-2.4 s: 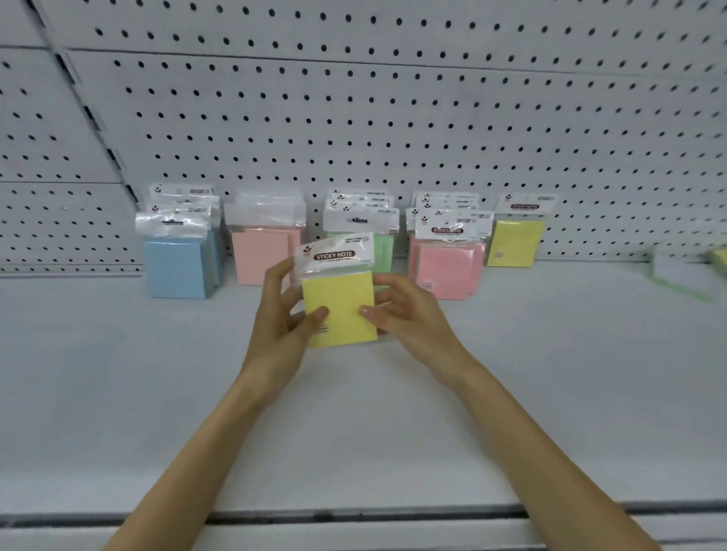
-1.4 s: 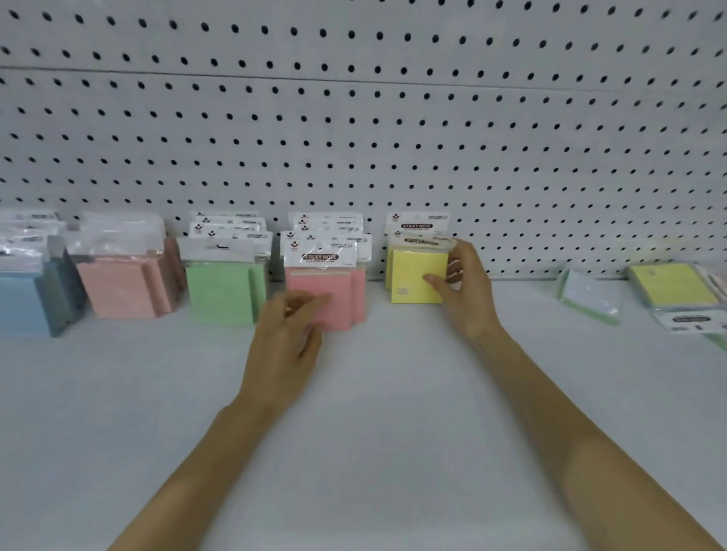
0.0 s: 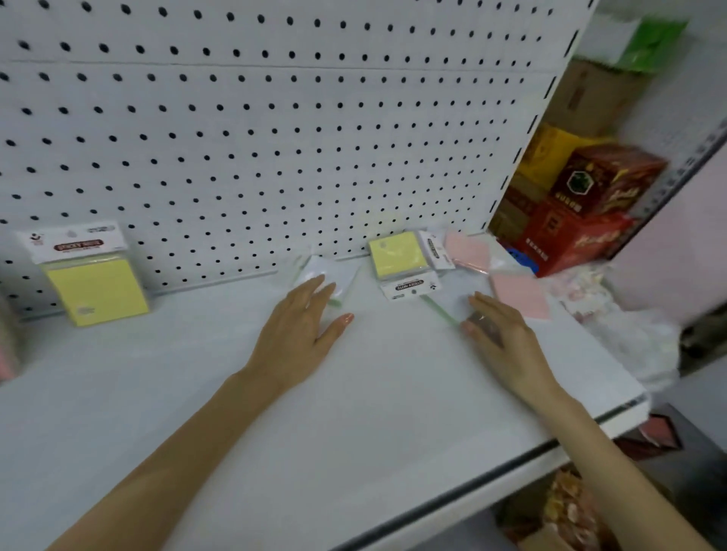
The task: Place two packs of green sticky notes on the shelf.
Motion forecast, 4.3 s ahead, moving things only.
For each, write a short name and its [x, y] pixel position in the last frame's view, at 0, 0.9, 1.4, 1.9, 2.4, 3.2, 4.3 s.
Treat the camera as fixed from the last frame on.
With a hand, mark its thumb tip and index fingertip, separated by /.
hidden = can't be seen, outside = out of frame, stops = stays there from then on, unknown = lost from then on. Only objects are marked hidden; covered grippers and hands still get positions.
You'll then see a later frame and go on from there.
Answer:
green sticky note pack: [327, 278] [334, 370] [337, 374] [322, 350] [290, 392] [244, 422] outside
green sticky note pack: [457, 310] [454, 380] [458, 381] [448, 393] [406, 419] [398, 416] outside
left hand: [350, 317]/[333, 280] [363, 406]/[342, 339] [367, 406]/[336, 340] [316, 332]/[334, 336] [277, 362]/[304, 368] [238, 401]/[239, 383] outside
right hand: [467, 327]/[469, 298] [454, 384]/[462, 335] [449, 391]/[468, 348] [464, 365]/[459, 351] [417, 409]/[409, 401] [392, 424]/[426, 370] outside

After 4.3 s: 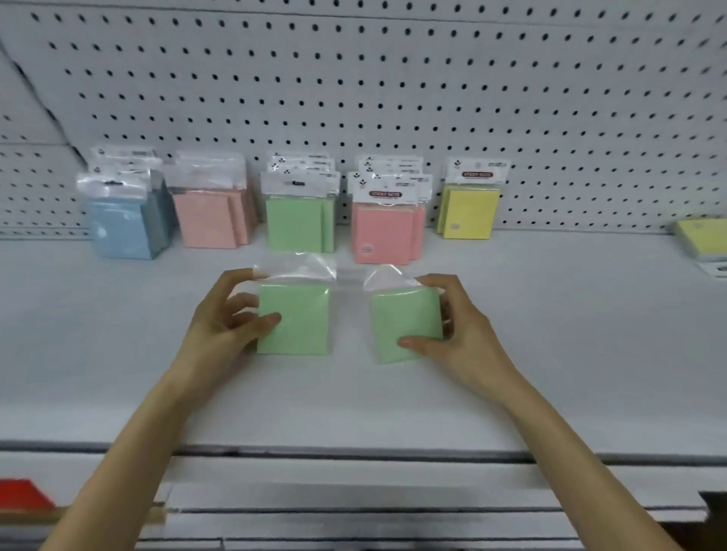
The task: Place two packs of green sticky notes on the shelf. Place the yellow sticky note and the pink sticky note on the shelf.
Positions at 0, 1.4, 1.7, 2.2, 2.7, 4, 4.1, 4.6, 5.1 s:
green sticky note pack: [294, 315] [224, 272] [286, 242] [290, 232] stops
green sticky note pack: [406, 322] [293, 224] hidden hidden hidden hidden hidden hidden hidden
yellow sticky note pack: [704, 236] [704, 236] [704, 236] [704, 236] [704, 236] [698, 250] [701, 258] [685, 273] [495, 286]
pink sticky note pack: outside outside outside outside outside outside outside outside [593, 283]
left hand: [276, 316]/[270, 279] [204, 284]/[188, 249] [269, 248]/[256, 212] [284, 244]/[248, 194] [415, 223]/[403, 182] [719, 259]/[677, 234] [724, 267]/[681, 237] [698, 271]/[681, 264] [498, 289]/[485, 257]
right hand: [398, 343]/[417, 284] [290, 245]/[297, 228] [306, 255]/[315, 238] [315, 249]/[333, 236] [512, 266]/[523, 241] outside outside outside [603, 286]/[608, 262]

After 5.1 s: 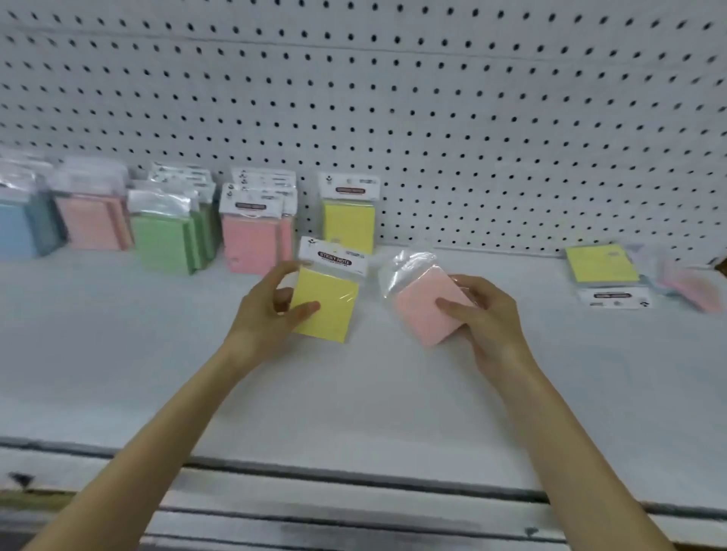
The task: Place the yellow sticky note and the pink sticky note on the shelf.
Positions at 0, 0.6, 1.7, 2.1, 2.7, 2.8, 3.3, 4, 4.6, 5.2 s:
yellow sticky note pack: [325, 300] [30, 299] outside outside [77, 277] [151, 273] [355, 247] [351, 226] stops
pink sticky note pack: [431, 302] [130, 295] [58, 222] [63, 225] [87, 222] stops
left hand: [317, 304]/[310, 271] [44, 308]/[11, 267] outside outside [66, 287]/[47, 246] [143, 281]/[127, 244] [250, 261]/[253, 243] [281, 251]/[285, 235] [575, 250]/[569, 238] [603, 278]/[582, 249]
right hand: [438, 306]/[444, 283] [175, 306]/[183, 273] [98, 232]/[105, 181] [90, 234]/[58, 171] [110, 286]/[105, 265] [180, 286]/[178, 274] [367, 262]/[369, 254] [396, 236]/[413, 225] [683, 293]/[687, 280] [682, 288]/[698, 268]

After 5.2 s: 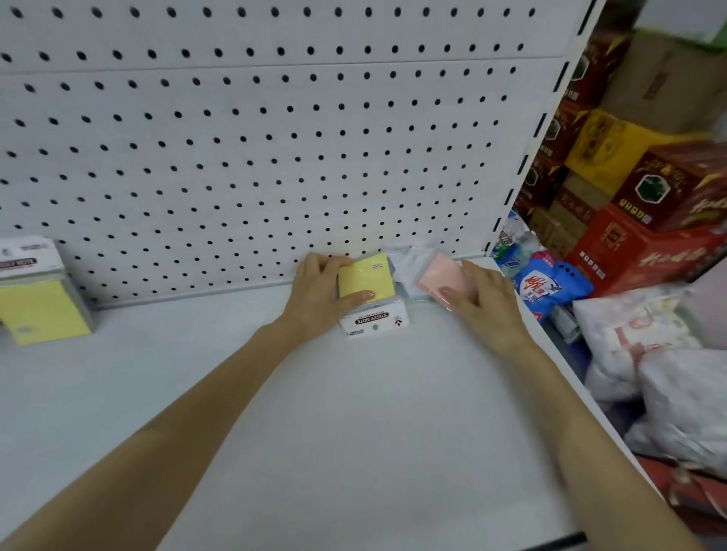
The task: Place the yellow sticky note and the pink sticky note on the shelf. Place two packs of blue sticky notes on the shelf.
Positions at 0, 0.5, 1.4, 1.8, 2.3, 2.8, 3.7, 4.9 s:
yellow sticky note pack: [367, 284] [368, 305] outside outside outside outside outside [2, 316]
pink sticky note pack: [446, 278] [457, 305] outside outside outside outside stops
left hand: [369, 294]/[353, 262] [369, 304]/[352, 290] outside outside outside outside outside outside
right hand: [443, 288]/[462, 261] [451, 304]/[477, 283] outside outside outside outside outside [27, 322]/[61, 265]

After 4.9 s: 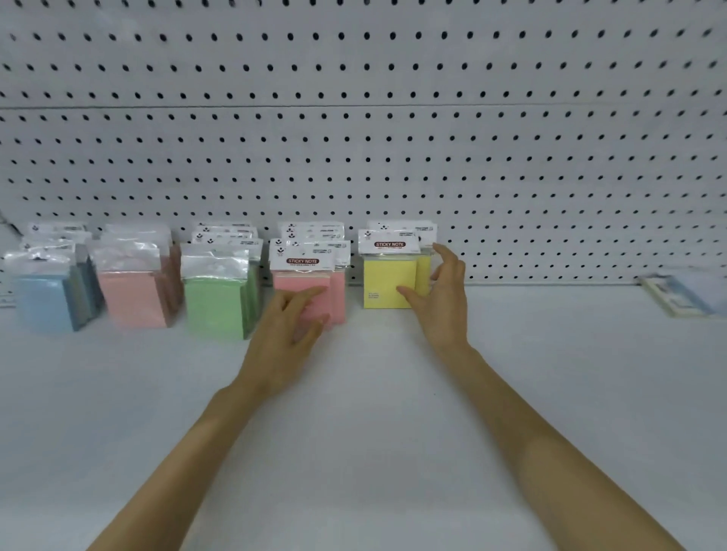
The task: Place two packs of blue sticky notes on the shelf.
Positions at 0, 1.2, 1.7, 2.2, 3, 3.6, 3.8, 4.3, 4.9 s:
blue sticky note pack with clear top: [702, 289] outside outside outside [692, 298] [363, 331] [292, 357] [158, 375] [9, 335]
blue sticky note pack with printed label: [670, 298] [687, 297] [726, 300] [724, 306] [602, 298] [342, 334] [273, 351] [107, 359] outside
left hand: [324, 317]/[322, 285] [672, 300]/[658, 280] [721, 307]/[695, 280] [717, 328]/[694, 288] [568, 280]/[593, 291] [339, 317]/[384, 320] [286, 346]/[315, 336] [148, 364]/[157, 338] outside
right hand: [401, 285]/[434, 245] [724, 304]/outside outside outside [683, 307]/[672, 300] [367, 357]/[363, 326] [307, 371]/[300, 344] [195, 377]/[207, 354] [45, 344]/[53, 333]

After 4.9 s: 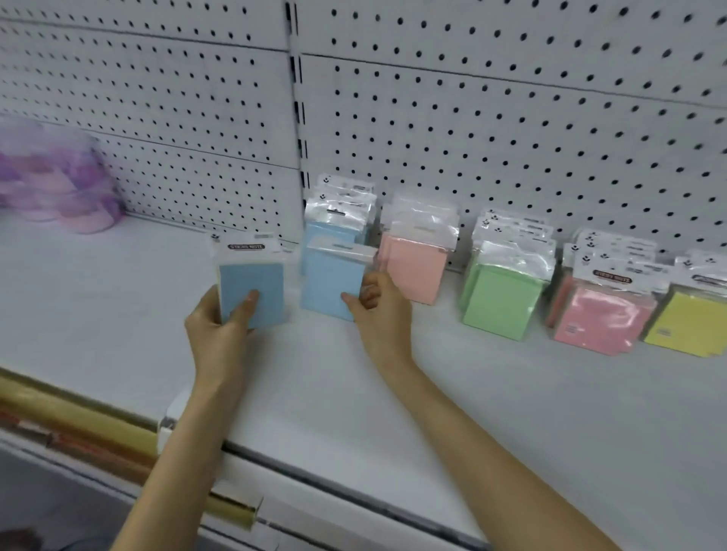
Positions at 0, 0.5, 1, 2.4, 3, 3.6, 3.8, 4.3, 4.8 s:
blue sticky note pack with clear top: [334, 281] [330, 255] [334, 252] hidden hidden hidden hidden hidden hidden
blue sticky note pack with printed label: [251, 290] [257, 289] [275, 295] [321, 260] [322, 259] [324, 256] stops
left hand: [255, 292]/[251, 287] [250, 296]/[245, 288] [273, 303]/[266, 292] [300, 266]/[291, 255] [299, 245]/[300, 218] [308, 249]/[329, 212] [306, 243]/[324, 207] [307, 208]/[333, 210] [306, 225]/[324, 206]
right hand: [344, 295]/[357, 287] [342, 267]/[361, 260] [341, 275]/[344, 283] [338, 278]/[352, 267] [323, 265]/[345, 237] [324, 260]/[352, 234] [321, 255]/[346, 231] [314, 266]/[346, 233] [325, 262]/[347, 236]

